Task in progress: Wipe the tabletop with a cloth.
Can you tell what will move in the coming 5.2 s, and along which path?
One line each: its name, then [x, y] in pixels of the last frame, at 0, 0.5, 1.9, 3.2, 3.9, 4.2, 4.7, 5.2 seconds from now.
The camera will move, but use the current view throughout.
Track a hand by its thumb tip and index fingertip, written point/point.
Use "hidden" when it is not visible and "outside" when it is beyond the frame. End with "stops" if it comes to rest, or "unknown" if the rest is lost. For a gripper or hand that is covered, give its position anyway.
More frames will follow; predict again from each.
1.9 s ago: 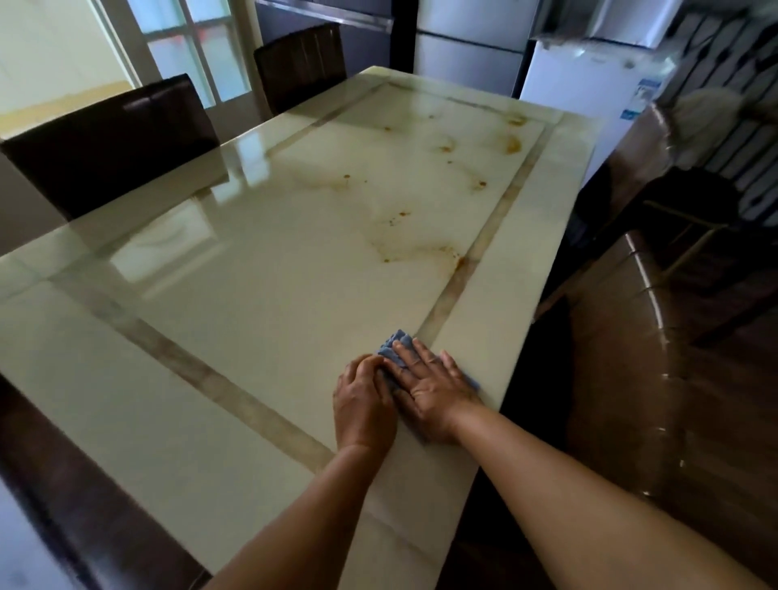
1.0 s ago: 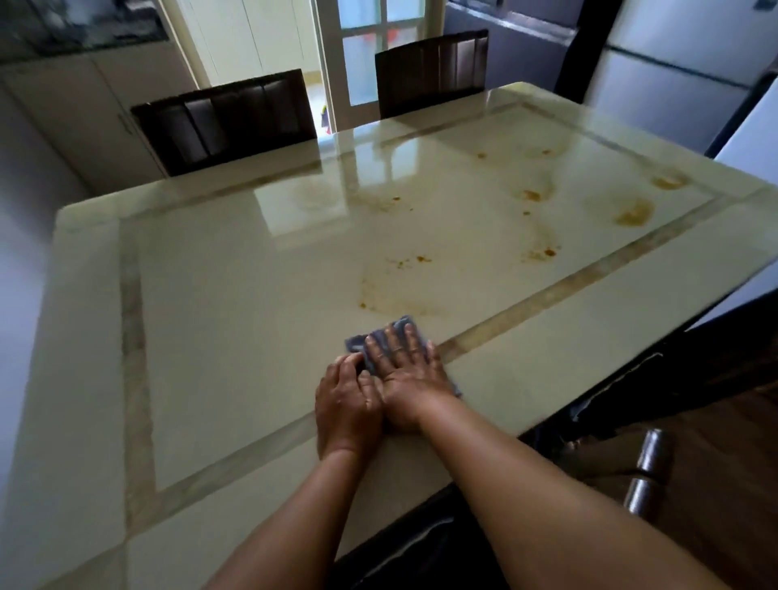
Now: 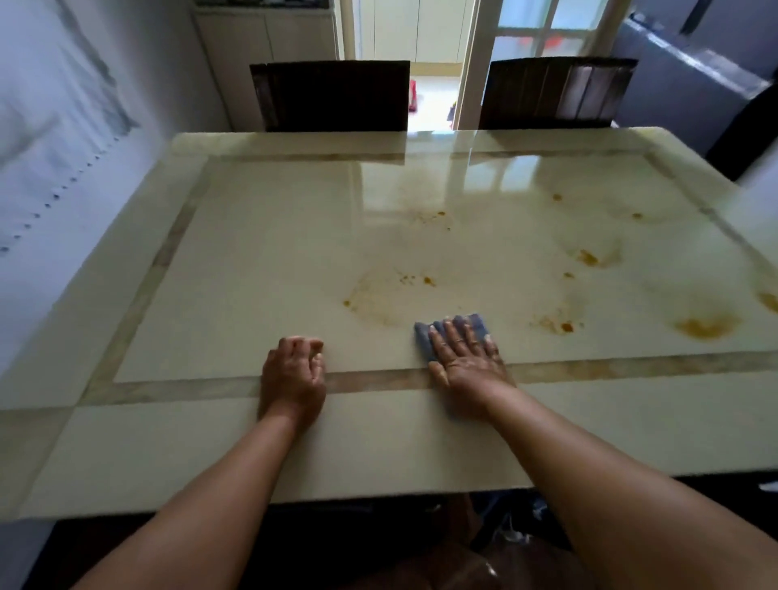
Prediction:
blue cleaning cloth: [455, 344] [384, 336] [439, 219] [331, 177] [455, 161] [410, 212] [524, 214] [490, 203]
left hand: [318, 355]/[317, 353] [321, 354]/[319, 350] [379, 226]/[372, 237] [342, 203]/[337, 198] [351, 197]/[345, 198] [362, 193]/[357, 209] [429, 228]/[422, 236] [431, 230]/[424, 234]
right hand: [428, 358]/[431, 321] [350, 352]/[347, 318] [421, 219]/[414, 201] [316, 176]/[309, 161] [443, 162]/[449, 151] [398, 219]/[386, 202] [509, 216]/[516, 200] [484, 204]/[478, 189]

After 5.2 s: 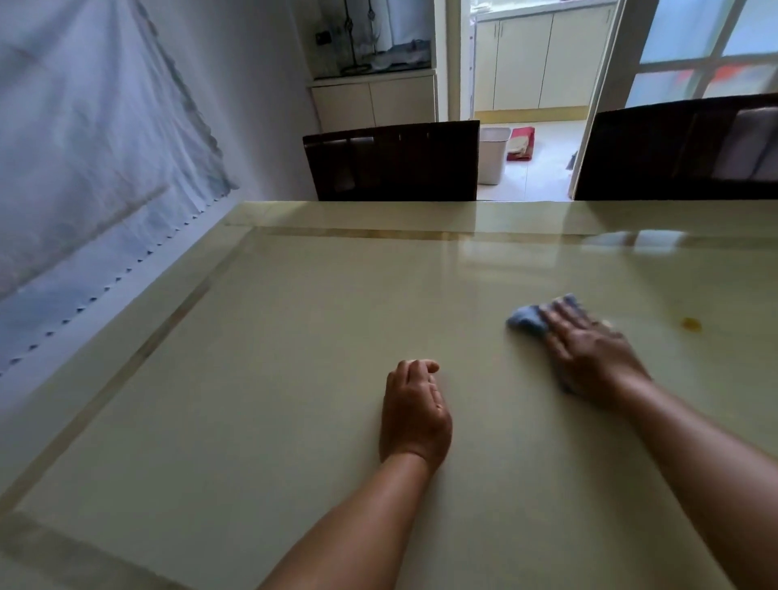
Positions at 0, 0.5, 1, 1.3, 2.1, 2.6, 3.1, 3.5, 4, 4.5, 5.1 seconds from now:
blue cleaning cloth: [557, 326] [515, 294] [676, 381] [544, 521] outside outside outside outside outside hidden outside
left hand: [427, 377]/[434, 367] [433, 375]/[436, 372] [431, 380]/[439, 380] [460, 468]/[469, 452] outside outside/[664, 577] outside outside outside outside outside
right hand: [543, 328]/[541, 300] [496, 295]/[501, 271] [662, 386]/[662, 350] [515, 546]/[500, 472] outside outside outside outside outside unknown

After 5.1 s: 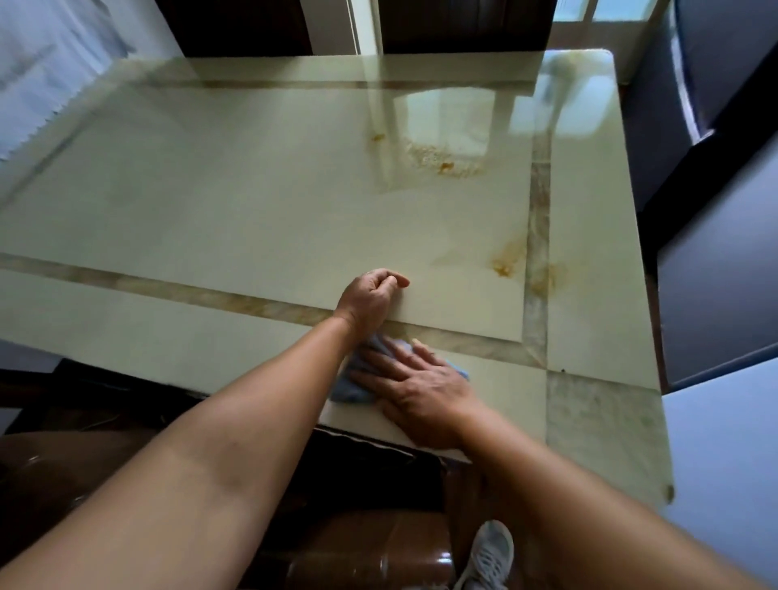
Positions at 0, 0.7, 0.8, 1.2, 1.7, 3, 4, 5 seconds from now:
blue cleaning cloth: [383, 371] [508, 340] [552, 316] [582, 229] [489, 243] [463, 128] [354, 136] [500, 70]
left hand: [394, 284]/[409, 289] [409, 313]/[417, 309] [427, 310]/[433, 307] [440, 256]/[438, 256] [442, 232]/[428, 236] [353, 170]/[345, 175] [344, 148]/[341, 152] [359, 125]/[358, 132]
right hand: [376, 396]/[350, 363] [503, 368]/[489, 321] [546, 333]/[535, 291] [564, 238]/[565, 208] [488, 256]/[455, 234] [443, 132]/[449, 111] [347, 149]/[332, 131] [488, 74]/[496, 60]

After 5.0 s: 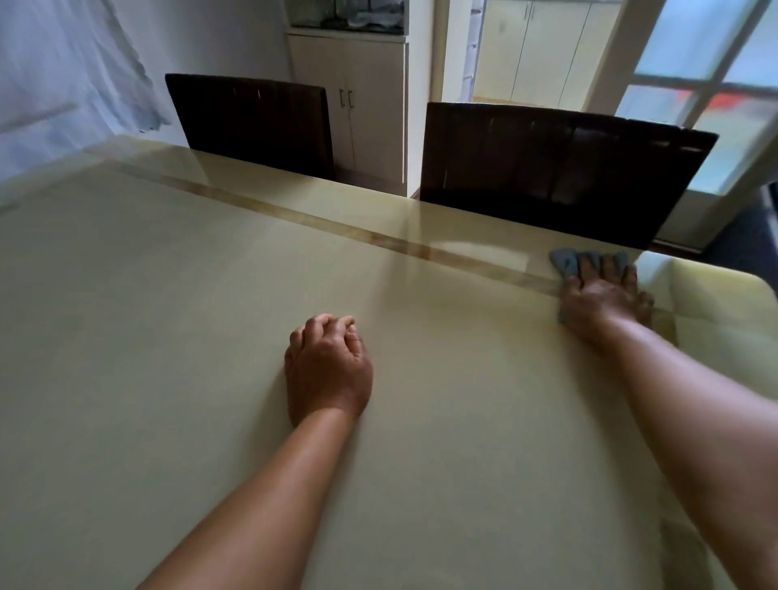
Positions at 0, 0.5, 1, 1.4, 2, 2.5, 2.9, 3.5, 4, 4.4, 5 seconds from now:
blue cleaning cloth: [591, 273] [460, 348] [591, 404] [453, 558] [216, 498] outside hidden outside hidden hidden outside
left hand: [347, 325]/[349, 322] [355, 328]/[349, 327] [359, 324]/[349, 328] [366, 390]/[368, 386] [171, 544]/[201, 504] outside outside outside unknown
right hand: [572, 276]/[584, 254] [420, 357]/[416, 316] [543, 399]/[552, 346] [403, 567]/[383, 462] [211, 496]/[212, 426] outside outside outside unknown

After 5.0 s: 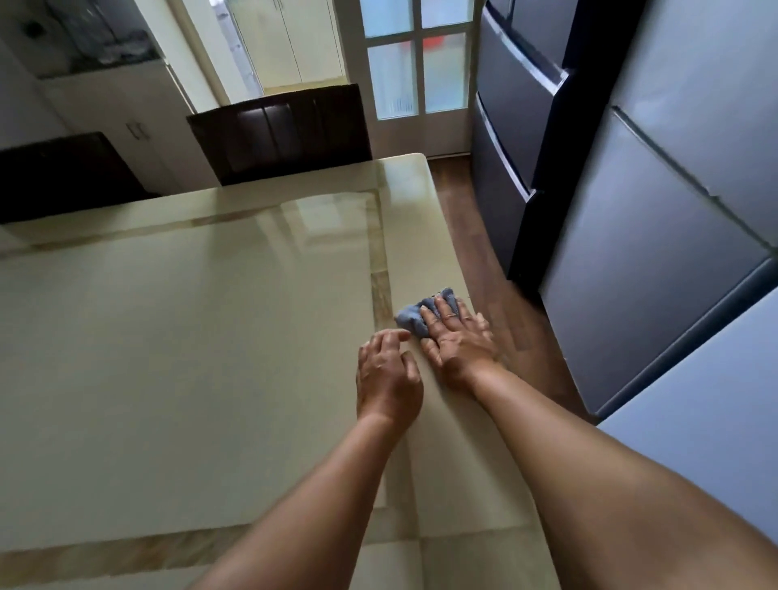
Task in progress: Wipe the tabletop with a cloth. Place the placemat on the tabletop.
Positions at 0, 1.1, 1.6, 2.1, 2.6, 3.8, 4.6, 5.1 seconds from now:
blue cleaning cloth: [433, 316] [595, 490] hidden hidden hidden hidden hidden hidden
left hand: [403, 349]/[407, 333] [627, 467]/[588, 459] unknown
right hand: [422, 335]/[423, 301] [593, 528]/[613, 454] unknown

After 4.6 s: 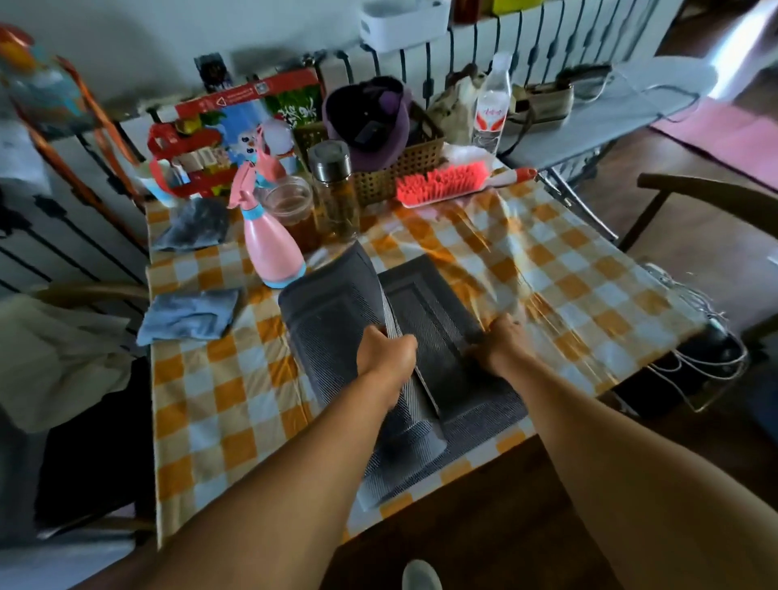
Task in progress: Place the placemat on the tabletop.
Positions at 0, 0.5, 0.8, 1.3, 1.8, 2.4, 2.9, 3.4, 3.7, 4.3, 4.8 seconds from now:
gray woven placemat: [407, 371] [413, 367] [404, 370] [316, 385] outside hidden hidden hidden hidden hidden hidden
stack of gray placemats: [395, 377] [399, 375] [392, 377] [331, 374] outside hidden hidden outside outside outside outside
left hand: [410, 335]/[395, 330] [417, 334]/[398, 327] [406, 333]/[388, 325] [279, 363]/[277, 351] outside unknown
right hand: [470, 345]/[492, 328] [457, 341]/[488, 336] [443, 331]/[462, 331] [277, 340]/[300, 324] outside unknown

